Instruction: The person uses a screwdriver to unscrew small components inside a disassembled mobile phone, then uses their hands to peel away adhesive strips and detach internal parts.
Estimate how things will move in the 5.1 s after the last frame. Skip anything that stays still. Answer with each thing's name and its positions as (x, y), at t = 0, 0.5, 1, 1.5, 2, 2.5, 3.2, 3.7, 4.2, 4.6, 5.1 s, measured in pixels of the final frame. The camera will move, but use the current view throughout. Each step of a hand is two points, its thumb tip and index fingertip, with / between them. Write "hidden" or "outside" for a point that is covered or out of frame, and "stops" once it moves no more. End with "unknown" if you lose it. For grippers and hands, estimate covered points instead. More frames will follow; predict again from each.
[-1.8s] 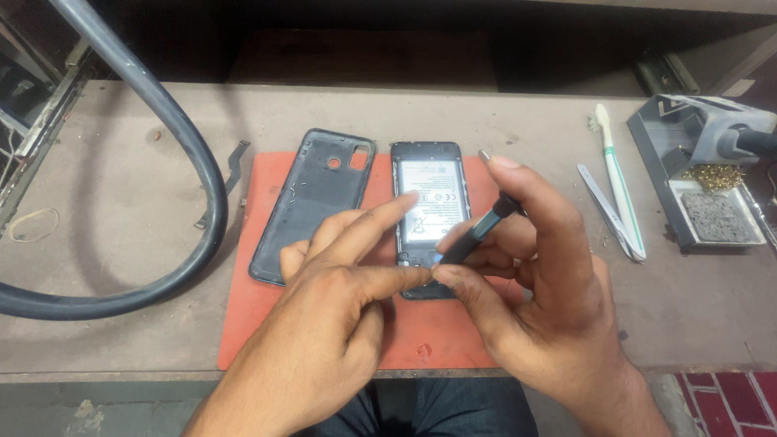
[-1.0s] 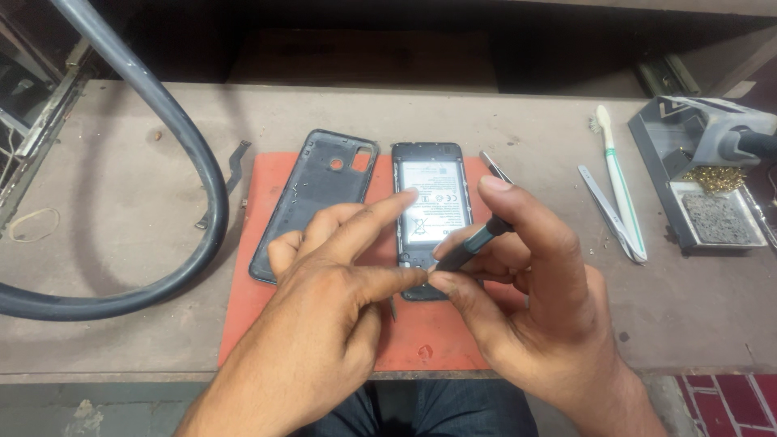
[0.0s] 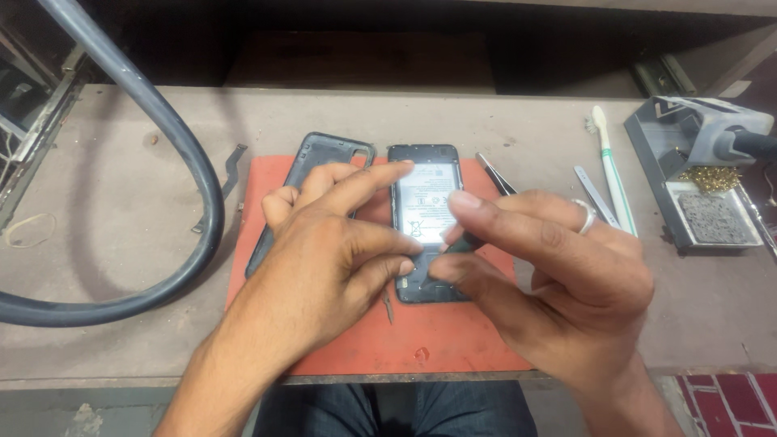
black and blue precision screwdriver: (460, 246) (448, 251) (458, 248) (453, 249) (459, 250) (456, 253) (454, 253) (463, 251) (462, 223) (475, 216) (477, 216)
left hand: (412, 277)/(422, 254) (414, 276)/(425, 253) (411, 275)/(422, 258) (411, 277)/(425, 254) (410, 278)/(423, 254) (408, 278)/(422, 258) (415, 276)/(430, 254) (415, 279)/(426, 258) (331, 209)/(349, 177) (278, 206)/(277, 202) (274, 191)/(271, 207)
right hand: (438, 265)/(458, 194) (454, 257)/(457, 210) (461, 245)/(474, 197) (477, 241)/(483, 208) (470, 233)/(486, 206) (468, 241)/(478, 211) (461, 243)/(481, 206) (453, 255)/(482, 198) (446, 257)/(485, 157) (453, 248)/(504, 155) (453, 249)/(505, 155)

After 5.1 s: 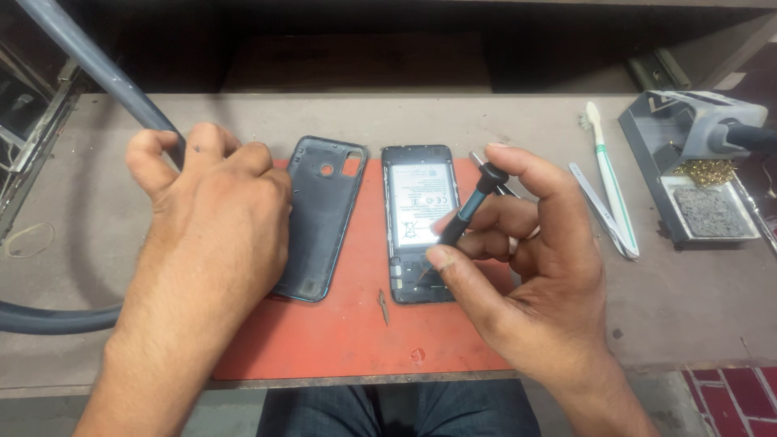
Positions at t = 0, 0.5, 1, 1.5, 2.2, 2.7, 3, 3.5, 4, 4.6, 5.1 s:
black and blue precision screwdriver: (466, 214) (482, 202) (502, 194) (502, 194) (509, 193) (515, 200) (513, 195) (509, 197) (495, 200) (474, 205) (471, 202)
left hand: (267, 194)/(264, 210) (320, 208)/(302, 216) (391, 237)/(404, 217) (401, 259)/(397, 248) (396, 250)/(384, 236) (404, 255)/(395, 244) (402, 249)/(401, 245) (405, 249)/(404, 243) (405, 245)/(398, 243) (417, 248)/(402, 245) (401, 250)/(397, 214)
right hand: (444, 248)/(491, 153) (454, 237)/(523, 139) (468, 224)/(549, 134) (471, 222)/(554, 127) (478, 220)/(565, 128) (476, 222)/(567, 149) (478, 220)/(564, 149) (471, 217)/(560, 144) (457, 225)/(546, 137) (440, 235)/(508, 145) (440, 228)/(508, 145)

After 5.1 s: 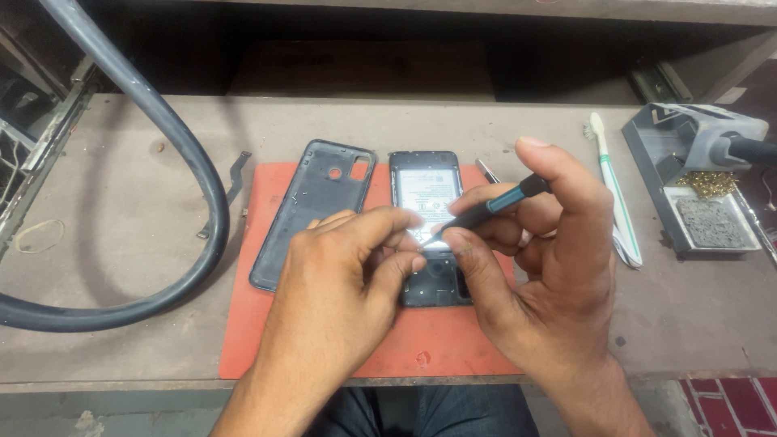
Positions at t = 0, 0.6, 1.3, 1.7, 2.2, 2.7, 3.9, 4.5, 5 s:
black and blue precision screwdriver: (490, 209) (491, 207) (523, 194) (513, 193) (491, 200) (507, 195) (487, 204) (468, 218) (466, 234)
left hand: (417, 254)/(413, 218) (410, 253)/(415, 223) (412, 254)/(405, 234) (411, 253)/(403, 229) (404, 256)/(399, 248) (404, 250)/(400, 235) (382, 253)/(394, 225) (363, 282)/(387, 243) (370, 271)/(395, 243)
right hand: (458, 233)/(530, 154) (459, 233)/(531, 148) (483, 216)/(592, 122) (479, 212)/(577, 121) (461, 221)/(540, 124) (473, 214)/(562, 124) (456, 228)/(528, 135) (444, 239)/(496, 162) (441, 250)/(487, 187)

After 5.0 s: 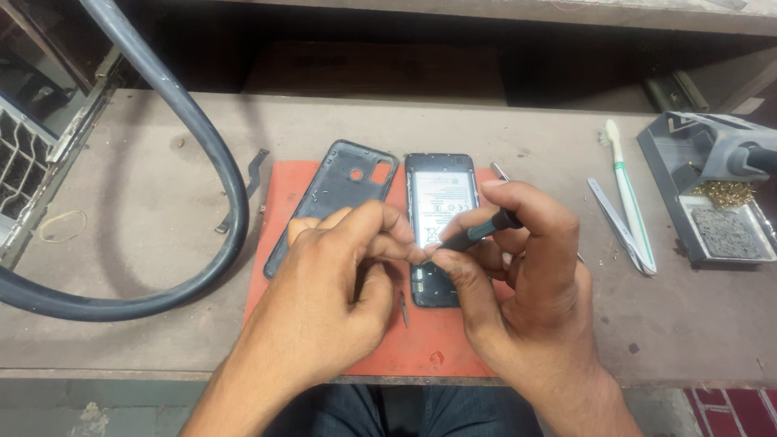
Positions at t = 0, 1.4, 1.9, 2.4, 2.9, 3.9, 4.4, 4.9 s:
black and blue precision screwdriver: (474, 234) (436, 224) (443, 228) (439, 235) (450, 235) (450, 232) stops
right hand: (449, 251)/(495, 187) (460, 228)/(459, 183) (454, 222)/(466, 183) (447, 221)/(459, 191) (448, 216)/(474, 192) (450, 213)/(469, 189) (470, 219)/(482, 195) (462, 210)/(471, 181)

